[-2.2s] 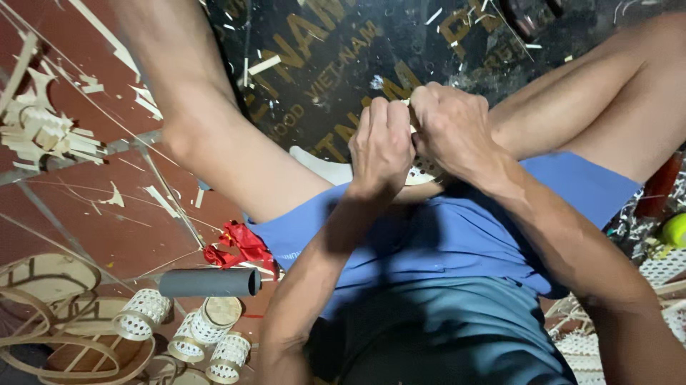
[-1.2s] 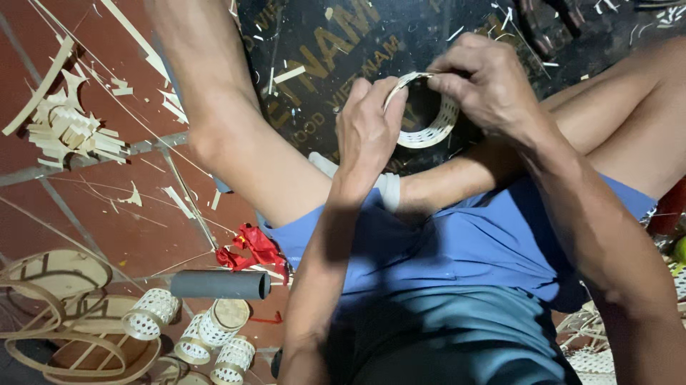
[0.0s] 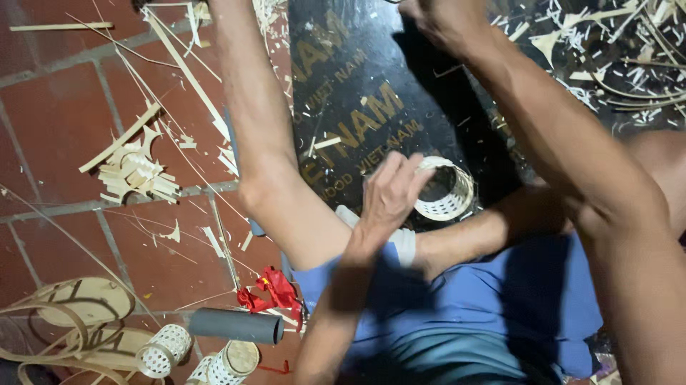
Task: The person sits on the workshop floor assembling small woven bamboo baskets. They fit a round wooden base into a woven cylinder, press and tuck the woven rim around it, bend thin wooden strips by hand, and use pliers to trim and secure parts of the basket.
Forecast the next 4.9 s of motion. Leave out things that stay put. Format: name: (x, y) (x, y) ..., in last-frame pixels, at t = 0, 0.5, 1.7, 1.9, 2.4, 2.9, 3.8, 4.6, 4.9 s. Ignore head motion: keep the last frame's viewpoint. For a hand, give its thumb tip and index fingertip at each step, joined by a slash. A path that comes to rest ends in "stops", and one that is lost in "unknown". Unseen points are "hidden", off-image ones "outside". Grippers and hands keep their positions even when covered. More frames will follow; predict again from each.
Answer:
white woven bamboo cylinder: (442, 189) (423, 174) (431, 169) (433, 169) (433, 169) (437, 169) (435, 169) (429, 163) (437, 167)
left hand: (427, 170)/(421, 159) (396, 157)/(394, 146) (397, 173)/(400, 159) (398, 175)/(400, 157) (418, 187)/(404, 158) (420, 187)/(405, 160) (428, 192)/(406, 156) (406, 177)/(401, 154) (416, 165)/(410, 143)

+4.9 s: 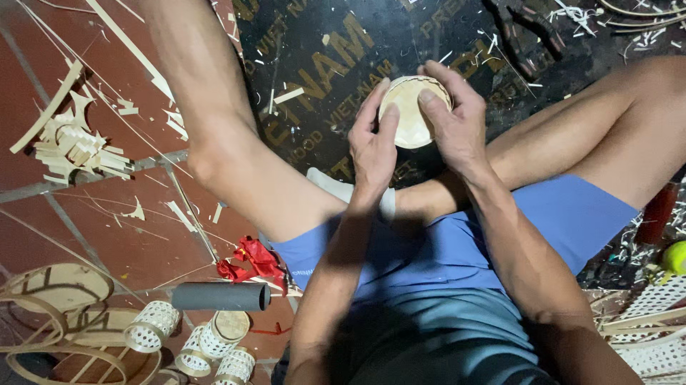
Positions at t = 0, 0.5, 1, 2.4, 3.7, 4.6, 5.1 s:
white woven bamboo cylinder: (415, 110) (414, 110) (414, 104) (413, 110) (457, 76) (424, 82) (421, 105)
round woven bamboo base disc: (413, 113) (413, 114) (417, 127) (413, 112) (450, 90) (436, 112) (421, 105)
left hand: (392, 110)/(384, 85) (396, 96)/(396, 77) (391, 131)/(377, 102) (380, 80)/(394, 58) (431, 116)/(418, 71) (385, 101)/(376, 75) (406, 132)/(383, 88)
right hand: (423, 96)/(425, 72) (419, 89)/(417, 74) (436, 104)/(434, 84) (432, 97)/(429, 68) (460, 116)/(458, 111) (476, 103)/(471, 70) (431, 126)/(449, 72)

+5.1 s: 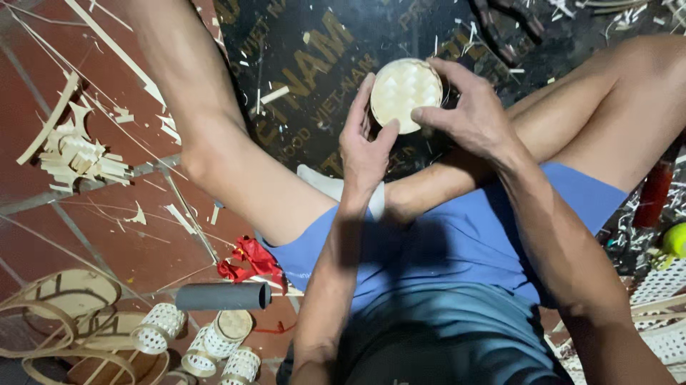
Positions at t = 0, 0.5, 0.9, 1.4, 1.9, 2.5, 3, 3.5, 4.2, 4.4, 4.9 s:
white woven bamboo cylinder: (406, 96) (409, 95) (408, 105) (412, 103) (408, 103) (399, 125) (379, 188) (386, 206) (399, 93) stops
round woven bamboo base disc: (406, 96) (409, 98) (406, 106) (412, 103) (409, 109) (427, 134) (401, 186) (398, 207) (400, 96) stops
left hand: (393, 124)/(368, 81) (386, 110)/(373, 76) (387, 102)/(383, 76) (381, 119)/(371, 93) (386, 129)/(374, 98) (371, 146)/(354, 117) (351, 201)/(383, 162) (359, 206)/(379, 175) (392, 122)/(365, 92) (393, 123)/(363, 93) (395, 118)/(365, 87)
right hand: (416, 116)/(431, 62) (416, 115)/(435, 64) (422, 79)/(420, 64) (435, 88)/(432, 66) (437, 105)/(430, 72) (444, 108)/(425, 84) (419, 126)/(387, 112) (411, 145)/(376, 140) (431, 71)/(424, 43) (414, 93)/(416, 48) (436, 82)/(433, 49)

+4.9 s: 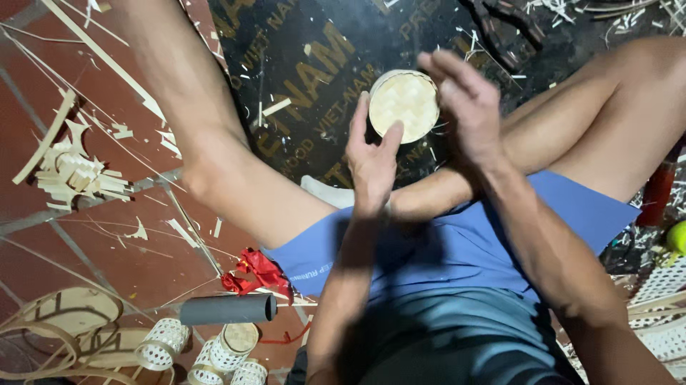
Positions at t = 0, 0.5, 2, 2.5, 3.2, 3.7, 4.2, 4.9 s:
white woven bamboo cylinder: (403, 105) (395, 104) (404, 86) (403, 88) (393, 96) (390, 94) (396, 107) (388, 105)
round woven bamboo base disc: (404, 108) (395, 106) (404, 84) (406, 97) (393, 96) (390, 95) (396, 107) (386, 109)
left hand: (398, 125)/(366, 95) (382, 114)/(358, 85) (371, 111)/(361, 79) (377, 121)/(363, 85) (350, 111)/(329, 83) (359, 116)/(332, 77) (375, 105)/(355, 71) (361, 115)/(349, 91)
right hand: (438, 90)/(433, 56) (425, 101)/(420, 75) (446, 70)/(444, 31) (451, 77)/(429, 46) (437, 94)/(449, 49) (431, 95)/(434, 50) (419, 94)/(420, 58) (526, 7)/outside

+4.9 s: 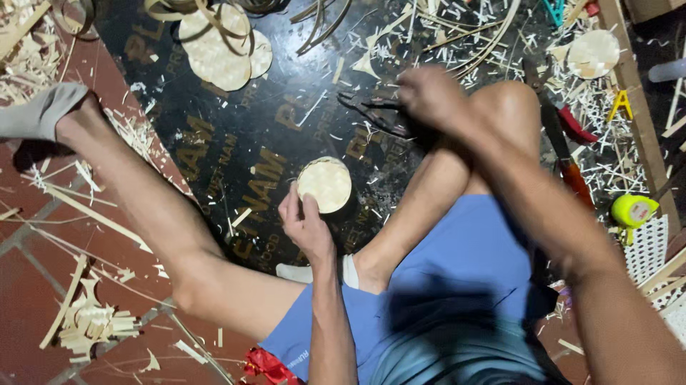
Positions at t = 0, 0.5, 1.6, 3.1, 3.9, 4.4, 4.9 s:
round woven bamboo base disc: (324, 186) (314, 175) stops
dark metal pliers: (375, 113) (375, 113) (337, 160) (358, 143) (319, 191) (334, 192) (380, 98)
thin bamboo rim strip: hidden (409, 17) (288, 161) (261, 184) (270, 194) (231, 192) (209, 206)
left hand: (309, 196)/(295, 182) (310, 191)/(287, 177) (286, 174)/(292, 164) (166, 242)/(175, 231) (269, 205)/(269, 196) (285, 198)/(287, 196) (136, 262)/(145, 244)
right hand: (392, 90)/(389, 80) (410, 54)/(400, 43) (372, 175)/(352, 158) (379, 175)/(366, 162) (339, 191)/(328, 184) (364, 209)/(363, 201) (383, 99)/(393, 88)

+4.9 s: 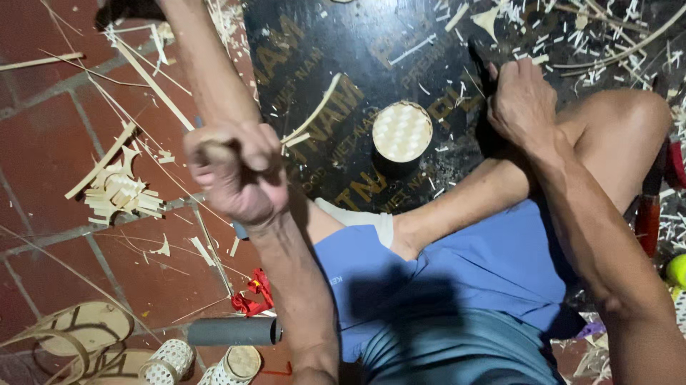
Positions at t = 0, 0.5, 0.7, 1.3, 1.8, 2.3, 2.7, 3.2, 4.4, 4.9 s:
thin bamboo rim strip: (305, 122) (426, 135) (445, 141) (405, 122) (405, 110) (404, 107) stops
left hand: (220, 152)/(233, 137) (293, 150)/(312, 147) (318, 144)/(339, 137) (390, 183)/(395, 173) (404, 167)/(410, 155) (406, 174)/(413, 160) (402, 158)/(408, 144) (399, 158)/(405, 146) (396, 164)/(399, 158) (391, 162)/(398, 155)
right hand: (488, 79)/(504, 70) (547, 99)/(520, 94) (557, 102)/(535, 109) (440, 185)/(429, 174) (434, 172)/(422, 160) (440, 168)/(425, 158) (435, 169)/(420, 159) (426, 166)/(421, 155) (436, 166)/(411, 155) (430, 165)/(409, 154)

